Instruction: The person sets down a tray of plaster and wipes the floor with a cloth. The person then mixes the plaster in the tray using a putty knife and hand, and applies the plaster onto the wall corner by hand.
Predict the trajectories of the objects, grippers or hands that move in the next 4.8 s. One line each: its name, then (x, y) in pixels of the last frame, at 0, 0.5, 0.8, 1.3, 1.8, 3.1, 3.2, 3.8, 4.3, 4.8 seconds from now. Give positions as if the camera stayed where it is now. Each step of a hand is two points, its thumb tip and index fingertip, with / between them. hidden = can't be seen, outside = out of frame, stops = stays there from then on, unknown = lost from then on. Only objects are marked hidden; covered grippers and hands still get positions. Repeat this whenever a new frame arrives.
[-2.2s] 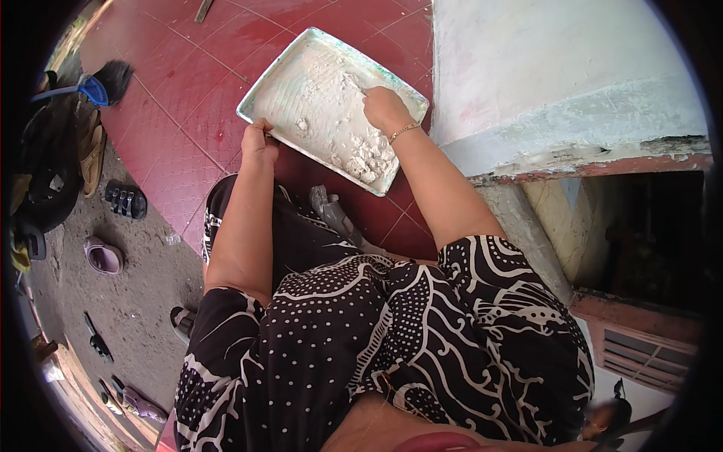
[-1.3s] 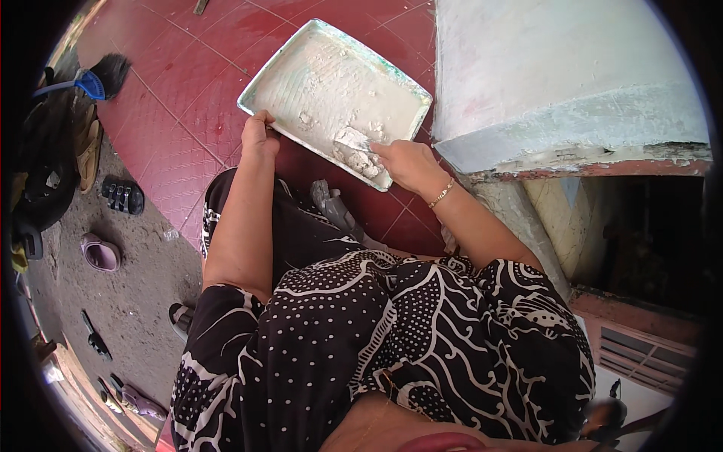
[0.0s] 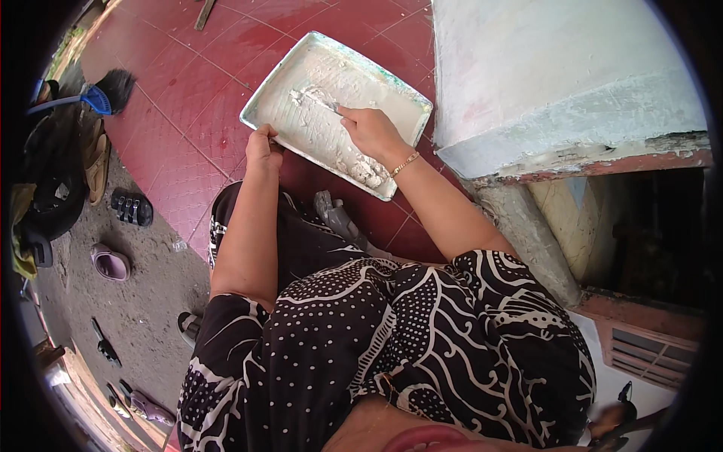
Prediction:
white rectangular plaster tray: (337, 113) (346, 112) (342, 113) (349, 108) (347, 104) (348, 114) (345, 118) (355, 119) (356, 120) (352, 115)
black-handled putty knife: (336, 107) (382, 136) (337, 122) (350, 97) (397, 137) (414, 148) (400, 162) (403, 165) (410, 164) (419, 141)
left hand: (275, 126)/(274, 121) (284, 120)/(283, 117) (281, 124)/(279, 121) (285, 118)/(283, 113) (286, 115)/(285, 108) (289, 128)/(286, 123) (288, 126)/(285, 120) (295, 126)/(293, 122) (297, 128)/(295, 123) (293, 123)/(290, 120)
right hand: (348, 120)/(343, 110) (386, 142)/(381, 134) (350, 131)/(346, 126) (361, 106)/(358, 104) (406, 140)/(403, 138) (418, 150)/(419, 152) (413, 166)/(415, 167) (412, 165)/(416, 168) (414, 164)/(425, 169) (430, 121)/(430, 122)

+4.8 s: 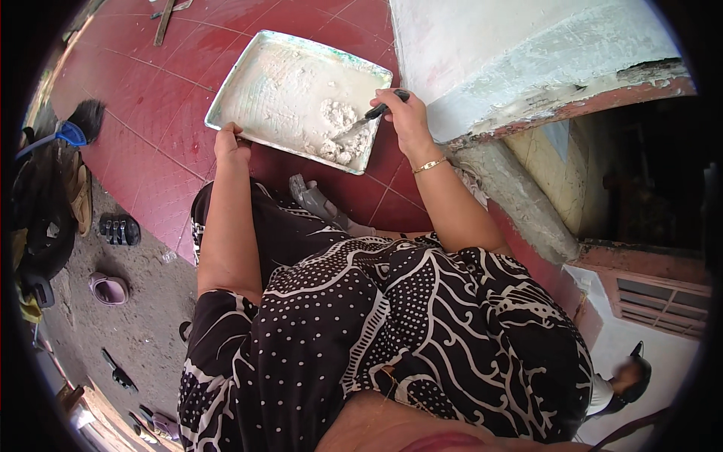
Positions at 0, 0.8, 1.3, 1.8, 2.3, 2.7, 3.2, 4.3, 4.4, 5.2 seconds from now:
black-handled putty knife: (368, 116) (360, 124) (373, 124) (377, 123) (383, 108) (382, 107) (374, 94) (363, 117) stops
right hand: (376, 92)/(378, 93) (371, 87)/(368, 104) (381, 91)/(382, 110) (383, 88)/(381, 108) (393, 73)/(390, 91) (388, 70)/(385, 88) (383, 56)/(379, 74) (371, 81)/(368, 99) (372, 84)/(369, 104) (372, 91)/(368, 111)

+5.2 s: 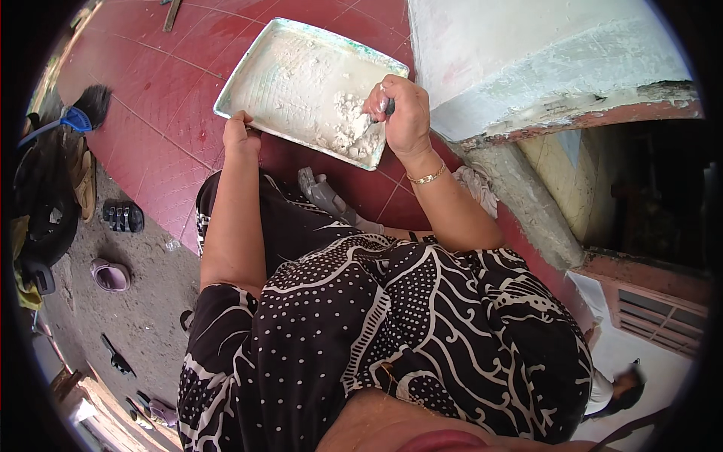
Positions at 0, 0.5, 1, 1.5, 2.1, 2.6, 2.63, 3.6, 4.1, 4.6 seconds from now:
black-handled putty knife: (374, 116) (352, 126) (356, 128) (382, 114) (386, 124) (388, 125) (391, 125) (396, 105) (397, 127) (385, 69)
right hand: (385, 88)/(379, 108) (364, 87)/(362, 110) (364, 90)/(362, 111) (391, 79)/(387, 100) (396, 93)/(390, 113) (393, 95)/(389, 115) (397, 94)/(393, 114) (411, 72)/(403, 92) (413, 118)/(418, 120) (403, 68)/(405, 72)

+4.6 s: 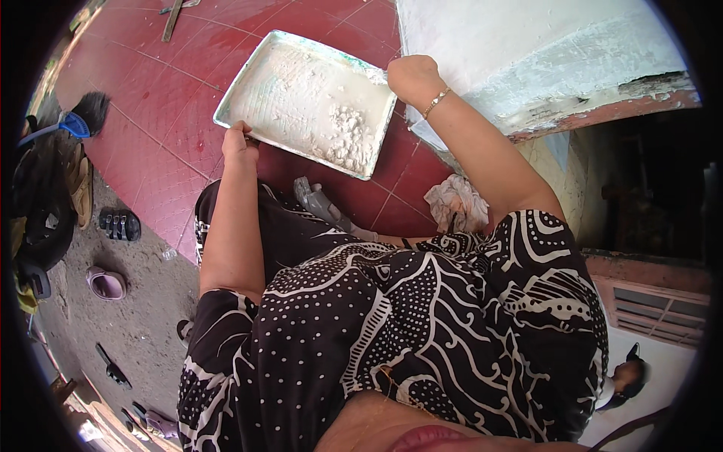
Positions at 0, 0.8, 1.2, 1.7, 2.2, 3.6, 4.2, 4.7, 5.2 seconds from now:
black-handled putty knife: (385, 77) (375, 123) (383, 113) (374, 117) (374, 102) (362, 116) (378, 90) (373, 94) (370, 115)
right hand: (403, 77)/(404, 80) (385, 128)/(386, 132) (396, 119)/(396, 122) (382, 129)/(382, 132) (387, 107)/(388, 110) (373, 127)/(376, 128) (388, 93)/(390, 95) (381, 97)/(383, 100) (375, 133)/(376, 135)

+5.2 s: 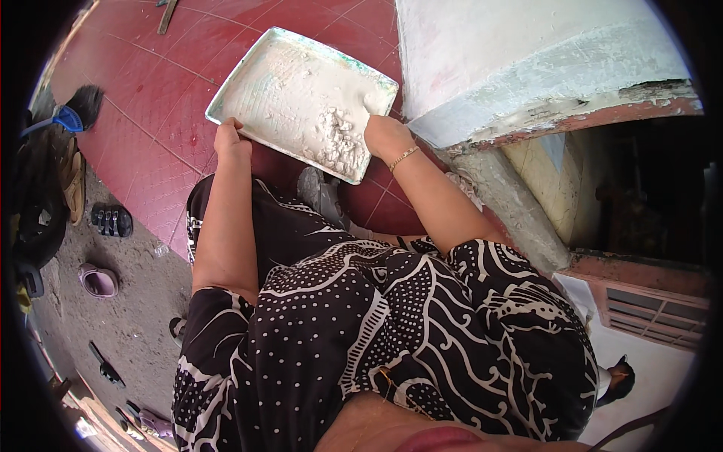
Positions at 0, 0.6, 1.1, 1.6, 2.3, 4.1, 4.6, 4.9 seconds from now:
black-handled putty knife: (371, 112) (385, 96) (365, 131) (382, 101) (376, 151) (416, 100) stops
right hand: (376, 130)/(376, 132) (393, 102)/(393, 104) (375, 145)/(376, 148) (390, 106)/(389, 108) (383, 150)/(386, 154) (356, 161)/(367, 146) (360, 133)/(362, 134) (363, 126)/(364, 127)

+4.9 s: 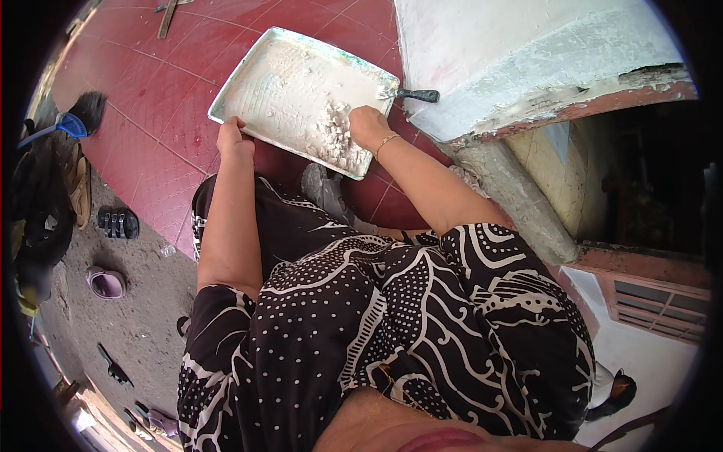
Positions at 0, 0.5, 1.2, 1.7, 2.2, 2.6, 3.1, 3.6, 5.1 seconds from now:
right hand: (356, 122)/(357, 123) (343, 132)/(344, 134) (330, 126)/(334, 126) (357, 128)/(363, 130) (359, 127)/(359, 128) (358, 118)/(364, 118) (342, 136)/(342, 137) (349, 122)/(352, 121) (368, 123)/(368, 122)

